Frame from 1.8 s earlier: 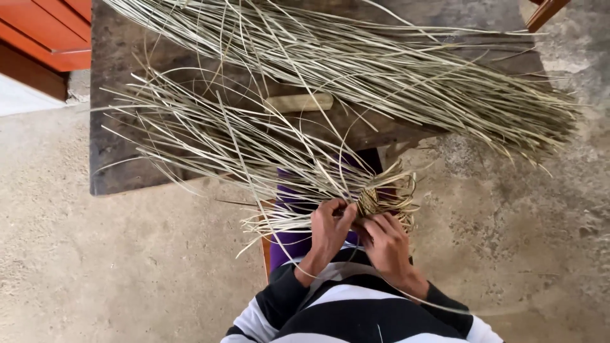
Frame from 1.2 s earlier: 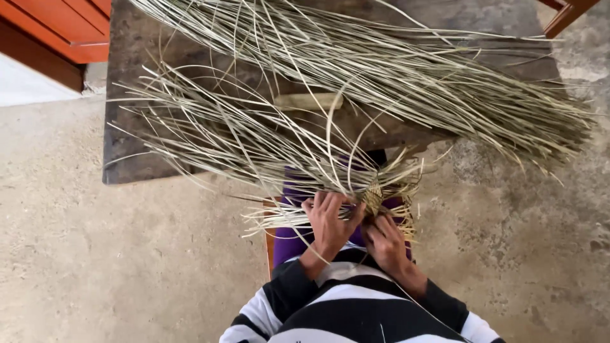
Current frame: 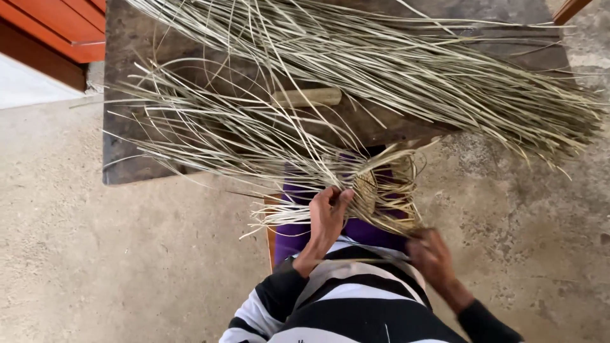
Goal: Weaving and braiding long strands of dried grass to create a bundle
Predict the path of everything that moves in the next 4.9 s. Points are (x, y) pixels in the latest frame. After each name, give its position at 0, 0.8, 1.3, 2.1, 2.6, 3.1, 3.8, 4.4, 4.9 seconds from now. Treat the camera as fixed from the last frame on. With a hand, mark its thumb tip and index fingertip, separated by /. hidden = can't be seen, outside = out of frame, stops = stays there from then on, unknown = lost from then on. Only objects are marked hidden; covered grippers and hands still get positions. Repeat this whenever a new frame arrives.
partly woven dried grass bundle: (349, 181) (330, 193) (336, 185) (345, 190) (351, 184) (353, 188) (354, 187) (356, 188) (351, 192)
left hand: (353, 193)/(343, 207) (355, 209)/(349, 209) (352, 203)/(351, 200) (342, 219)/(333, 221) (360, 212)/(352, 207) (354, 220)/(349, 201) (356, 209)/(364, 209) (336, 213)/(352, 214) (297, 122)/(304, 125)
right hand: (415, 244)/(414, 243) (357, 208)/(350, 197) (353, 225)/(351, 215) (359, 232)/(366, 234) stops

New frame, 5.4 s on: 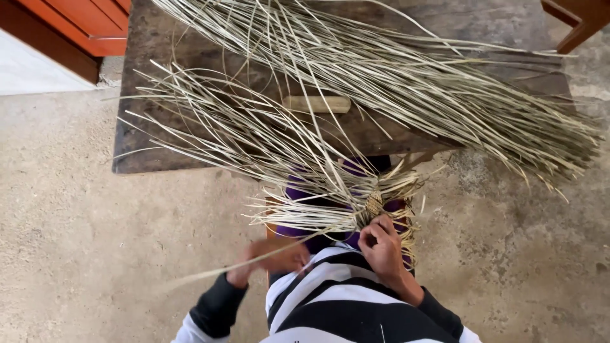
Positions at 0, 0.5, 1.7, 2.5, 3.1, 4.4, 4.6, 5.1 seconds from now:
partly woven dried grass bundle: (357, 196) (359, 195) (357, 196) (355, 195) (354, 194) (344, 196) (340, 192) (350, 193)
left hand: (306, 230)/(313, 223) (347, 218)/(352, 216) (355, 222)/(351, 213) (357, 214)/(354, 216) (354, 211)/(355, 211) (354, 214)/(355, 217) (353, 215)/(355, 213) (356, 219)/(357, 218)
right hand: (364, 229)/(366, 237) (362, 225)/(365, 224) (354, 230)/(361, 230) (355, 228)/(361, 228) (369, 222)/(373, 214) (354, 212)/(355, 210) (355, 205)/(353, 197) (368, 221)/(359, 213)

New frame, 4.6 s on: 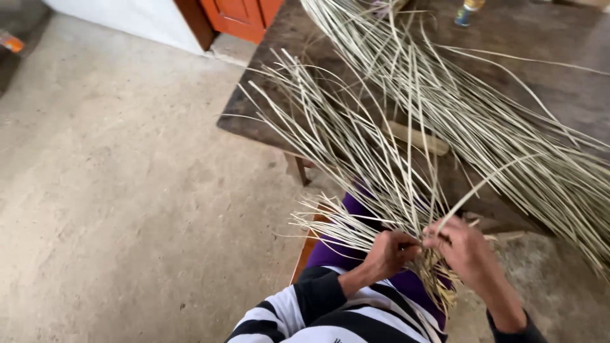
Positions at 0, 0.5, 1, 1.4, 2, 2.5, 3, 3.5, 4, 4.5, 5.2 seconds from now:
partly woven dried grass bundle: (415, 224) (424, 230) (414, 228) (416, 224) (420, 227) (424, 230) (425, 231) stops
left hand: (420, 251)/(421, 250) (422, 256)/(423, 255) (420, 254)/(421, 253) (427, 247)/(427, 249) (422, 250)/(419, 250) (424, 248)/(416, 253) (432, 244)/(428, 249) (427, 244)/(410, 250) (420, 245)/(425, 244) (435, 253)/(418, 258) (426, 247)/(430, 251)
right hand: (428, 242)/(427, 234) (431, 264)/(425, 252) (434, 242)/(422, 245) (423, 241)/(425, 242) (433, 244)/(428, 249) (430, 272)/(429, 263) (429, 289)/(428, 284) (471, 320)/(474, 321) (420, 274)/(420, 270) (419, 271)/(418, 269) (440, 244)/(435, 244)

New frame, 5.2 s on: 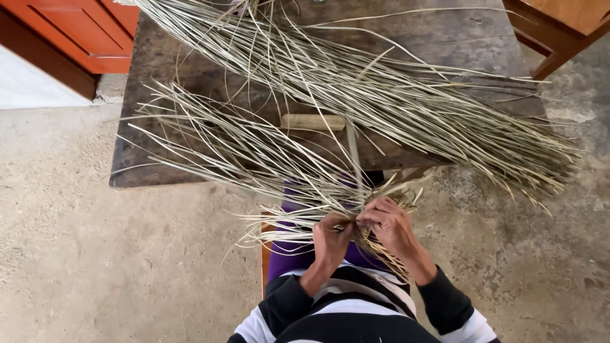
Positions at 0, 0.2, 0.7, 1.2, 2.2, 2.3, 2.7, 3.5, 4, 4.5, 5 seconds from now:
left hand: (353, 221)/(357, 223) (353, 218)/(356, 227) (346, 220)/(335, 238) (348, 224)/(341, 214) (346, 226)/(349, 227) (347, 226)/(349, 226) (346, 224)/(348, 227) (346, 223)/(351, 222) (347, 225)/(348, 233) stops
right hand: (363, 213)/(358, 216) (358, 216)/(358, 222) (248, 292)/(238, 289) (353, 237)/(359, 242) (365, 230)/(367, 228) (362, 228)/(363, 226) (361, 214)/(357, 216) (354, 228)/(347, 226) (347, 221)/(346, 225) (346, 212)/(346, 217) (349, 220)/(349, 221)

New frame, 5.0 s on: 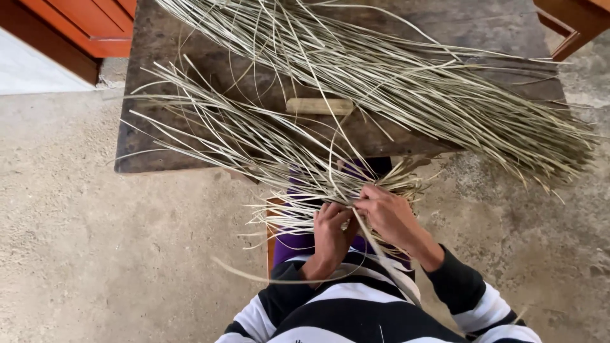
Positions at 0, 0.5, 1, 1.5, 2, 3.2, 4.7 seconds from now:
partly woven dried grass bundle: (349, 192) (354, 193) (354, 191) (355, 191) (362, 190) (359, 197) (356, 189)
left hand: (356, 214)/(357, 216) (356, 210)/(358, 217) (357, 205)/(358, 210) (359, 207)/(354, 210) (371, 193)/(351, 163) (321, 153)/(317, 152) (362, 203)/(363, 200)
right hand: (355, 206)/(356, 208) (375, 221)/(370, 227) (373, 215)/(370, 216) (360, 219)/(365, 222) (355, 232)/(357, 230) (408, 249)/(415, 246) (373, 198)/(369, 199)

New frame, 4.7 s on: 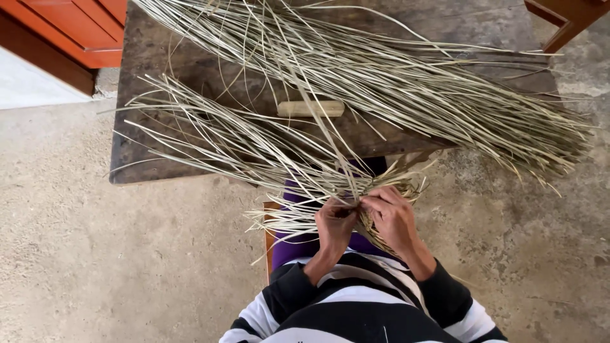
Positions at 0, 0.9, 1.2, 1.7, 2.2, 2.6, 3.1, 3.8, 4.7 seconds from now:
left hand: (355, 205)/(356, 201) (359, 211)/(359, 214) (365, 208)/(362, 211) (362, 197)/(353, 212) (341, 251)/(343, 262) (357, 204)/(350, 205) (355, 211)/(356, 212) (353, 211)/(356, 211) (349, 206)/(347, 214)
right hand: (365, 199)/(362, 200) (347, 215)/(349, 213) (356, 199)/(355, 199) (249, 278)/(237, 275) (351, 225)/(363, 228) (351, 221)/(357, 224) (364, 216)/(358, 215) (352, 208)/(359, 213) (354, 192)/(352, 197)

